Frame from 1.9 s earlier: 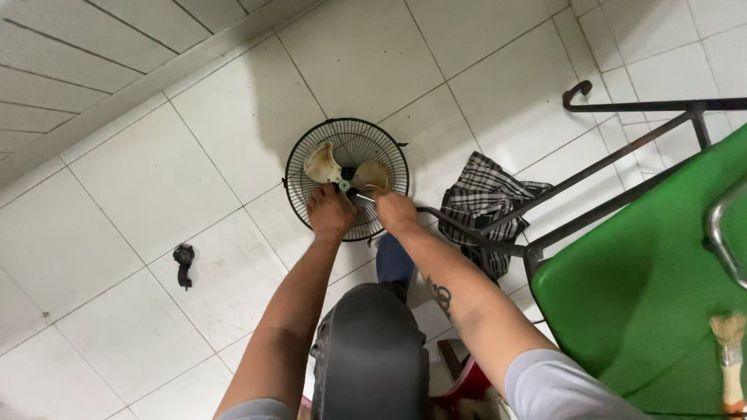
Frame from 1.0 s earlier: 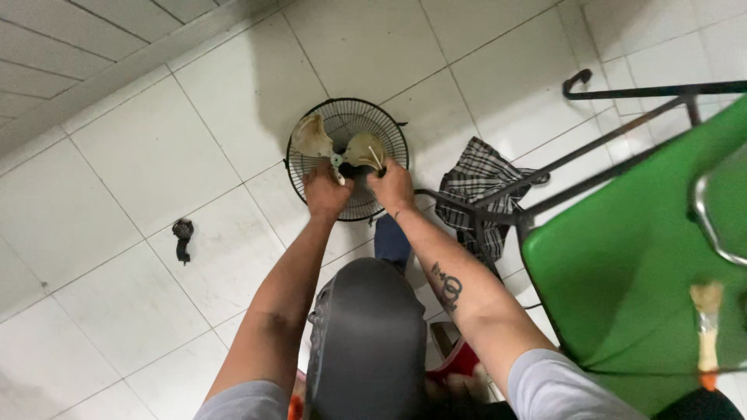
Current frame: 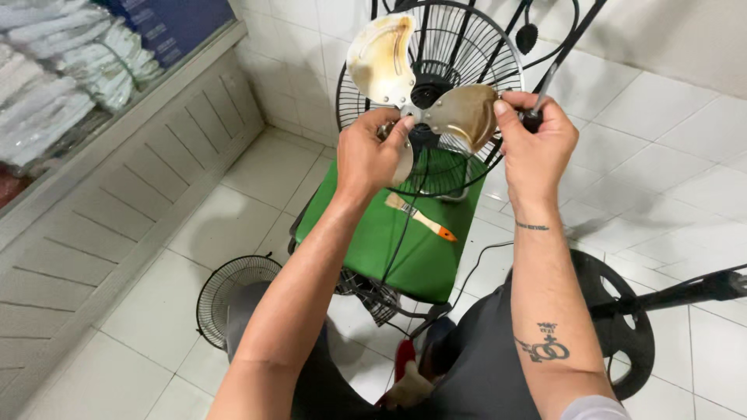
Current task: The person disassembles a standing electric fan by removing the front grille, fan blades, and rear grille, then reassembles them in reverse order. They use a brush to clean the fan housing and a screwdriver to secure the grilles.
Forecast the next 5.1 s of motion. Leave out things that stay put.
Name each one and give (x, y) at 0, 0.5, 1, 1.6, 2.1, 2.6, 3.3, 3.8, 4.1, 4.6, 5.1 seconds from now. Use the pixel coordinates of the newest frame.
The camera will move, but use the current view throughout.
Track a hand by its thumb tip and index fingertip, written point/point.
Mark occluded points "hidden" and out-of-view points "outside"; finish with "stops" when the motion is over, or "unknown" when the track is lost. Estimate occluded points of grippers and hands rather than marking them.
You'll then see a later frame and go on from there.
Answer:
three-blade metal fan propeller: (411, 113) (431, 118) (431, 120) (428, 115) (429, 117) (430, 111) (434, 121) (424, 121) (424, 121) (424, 121) (404, 107)
black-handled screwdriver: (535, 113) (543, 133) (543, 136) (532, 133) (540, 137) (524, 138) (538, 143) (570, 144) (553, 161) (495, 195) (410, 232)
fan body with rear grille and chrome stand: (430, 96) (430, 96) (430, 96) (430, 96) (430, 96) (423, 109) (434, 112) (425, 119) (427, 117) (420, 116) (413, 114)
left hand: (410, 122)/(397, 119) (431, 124)/(419, 119) (433, 127)/(421, 119) (429, 116)/(401, 103) (409, 111)/(368, 88) (348, 105)/(363, 118) (354, 124)/(368, 130) (344, 129)/(358, 136) (343, 125)/(357, 132) (341, 119)/(356, 126) (333, 116)/(350, 125)
right hand: (498, 101)/(507, 99) (513, 120)/(519, 119) (517, 119)/(522, 121) (510, 120)/(514, 121) (518, 121)/(522, 121) (504, 127)/(505, 123) (520, 127)/(523, 123) (551, 126)/(555, 122) (542, 148)/(537, 142) (473, 193)/(479, 197) (401, 243)/(407, 233)

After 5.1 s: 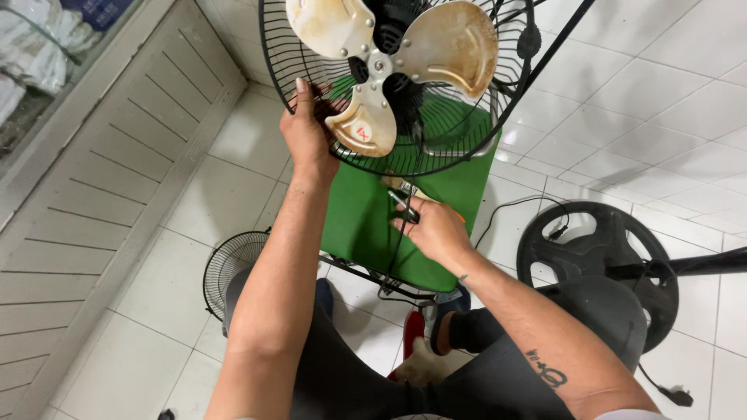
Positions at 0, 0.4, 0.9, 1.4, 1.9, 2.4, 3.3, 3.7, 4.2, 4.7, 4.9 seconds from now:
three-blade metal fan propeller: (379, 64) (360, 45) (375, 22) (361, 14) (361, 14) (377, 50) (420, 102) (418, 104) (428, 100) (411, 102) (409, 110)
black-handled screwdriver: (405, 209) (398, 205) (433, 194) (488, 188) (545, 177) (532, 155) (537, 135) (537, 129) (545, 119) (452, 90) (450, 82)
fan body with rear grille and chrome stand: (394, 70) (388, 69) (409, 60) (398, 66) (394, 69) (383, 96) (410, 141) stops
left hand: (298, 80)/(322, 89) (295, 83)/(324, 93) (314, 74)/(335, 83) (291, 86)/(317, 82) (285, 86)/(312, 85) (280, 69)/(307, 83) (333, 94)/(342, 122) (336, 72)/(319, 72) (366, 100)/(377, 77) (393, 107)/(413, 74) (421, 102)/(422, 80)
right hand: (395, 222)/(402, 210) (407, 216)/(405, 206) (426, 203)/(428, 205) (482, 204)/(475, 200) (532, 193)/(528, 194) (509, 162)/(507, 160) (507, 133)/(508, 134) (506, 129)/(508, 127) (511, 113)/(512, 114) (432, 107)/(428, 103) (427, 102)/(428, 99)

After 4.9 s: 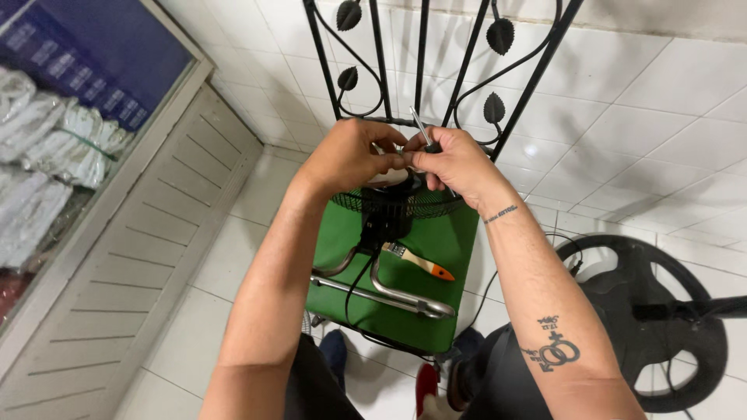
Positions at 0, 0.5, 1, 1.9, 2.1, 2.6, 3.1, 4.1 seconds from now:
black-handled screwdriver: (427, 140) (425, 139) (421, 142) (412, 144) (414, 142) (420, 136) (413, 160) (406, 159)
left hand: (400, 163)/(399, 143) (394, 133)/(393, 135) (382, 122)/(383, 126) (384, 127)/(383, 133) (385, 124)/(384, 131) (385, 126)/(387, 123) (383, 165)/(380, 154) (374, 166)/(376, 162)
right hand: (408, 160)/(409, 156) (411, 145)/(407, 142) (409, 146)/(400, 126) (405, 147)/(390, 121) (404, 144)/(391, 121) (417, 145)/(403, 124) (425, 165)/(404, 161) (420, 166)/(398, 162)

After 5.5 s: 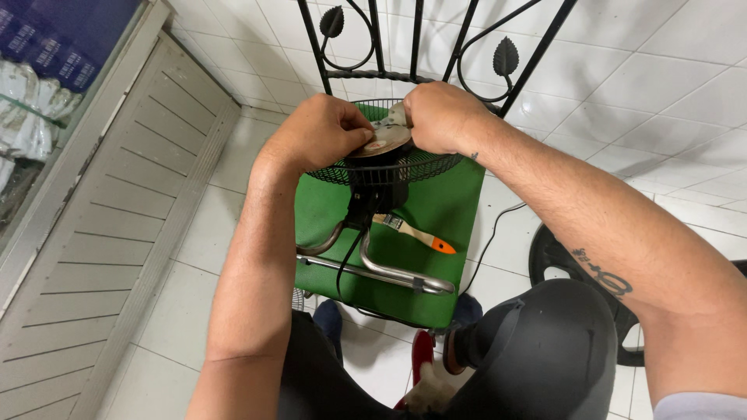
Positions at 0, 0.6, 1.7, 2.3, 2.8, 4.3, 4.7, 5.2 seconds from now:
black-handled screwdriver: hidden hidden hidden (421, 125) (440, 123) (434, 124) stops
left hand: (365, 135)/(367, 131) (362, 135)/(367, 131) (359, 134)/(368, 132) (354, 134)/(367, 132) (386, 135)/(372, 129) (376, 153)/(364, 147) stops
right hand: (428, 131)/(416, 130) (426, 132)/(415, 132) (414, 131)/(420, 133) (431, 138)/(420, 120) (447, 138)/(445, 118) (434, 135)/(439, 123) (435, 134)/(440, 123) (434, 145)/(447, 131)

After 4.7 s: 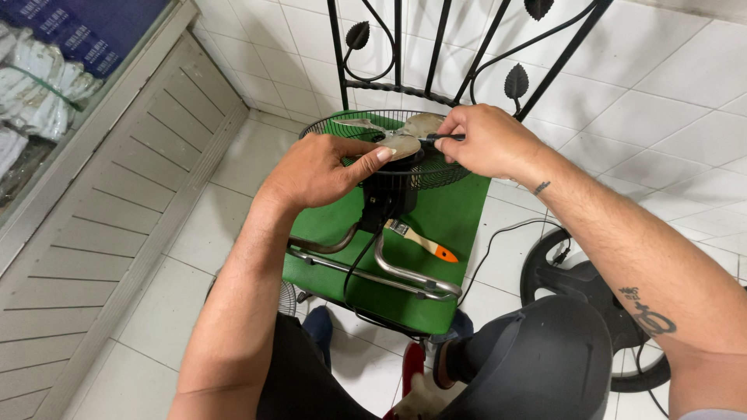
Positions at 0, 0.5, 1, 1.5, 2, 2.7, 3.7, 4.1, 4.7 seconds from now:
three-blade metal fan propeller: (397, 134) (398, 134) (394, 133) (394, 134) (394, 136) (408, 135) (429, 16) (410, 90) (396, 138)
black-handled screwdriver: (439, 138) (435, 141) (431, 139) (425, 136) (456, 130) (504, 122) (665, 5) (568, 77) (583, 93)
fan body with rear grille and chrome stand: (391, 187) (391, 187) (391, 187) (391, 187) (391, 187) (398, 182) (433, 26) (422, 65) (423, 71)
left hand: (389, 157)/(376, 150) (391, 157)/(378, 151) (389, 154)/(378, 150) (390, 154)/(379, 151) (389, 156)/(380, 155) (354, 142)/(327, 96) (314, 102)/outside (335, 141)/(312, 67) (332, 133)/(309, 91)
right hand: (440, 146)/(445, 137) (438, 157)/(451, 146) (428, 154)/(443, 136) (427, 129)/(447, 145) (429, 143)/(443, 150) (480, 126)/(492, 142) (596, 34)/outside (530, 102)/(559, 51) (561, 92)/(567, 70)

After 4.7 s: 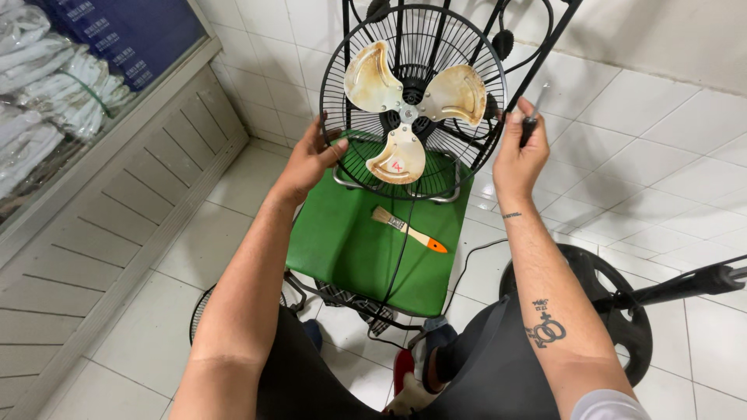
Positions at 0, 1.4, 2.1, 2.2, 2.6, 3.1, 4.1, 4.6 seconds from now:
black-handled screwdriver: (531, 117) (274, 278) (240, 233) (252, 212) (486, 121) (557, 136) (554, 33) (548, 86)
round black front fan grille with logo cap: (202, 313) (244, 304) (169, 247) (159, 221) (314, 142) (419, 128) (433, 130) (440, 75)
fan body with rear grille and chrome stand: (412, 107) (460, 127) stops
left hand: (344, 143)/(325, 112) (283, 342)/(278, 332) (128, 269)/(136, 272) (104, 250)/(118, 255) (169, 164)/(181, 158) (280, 142)/(291, 129) (317, 113)/(335, 131) (336, 104)/(342, 96)
right hand: (516, 115)/(519, 102) (269, 283)/(271, 284) (228, 237)/(231, 232) (235, 214)/(245, 207) (479, 125)/(451, 120) (570, 106)/(535, 115) (536, 39)/(523, 69) (523, 69)/(540, 57)

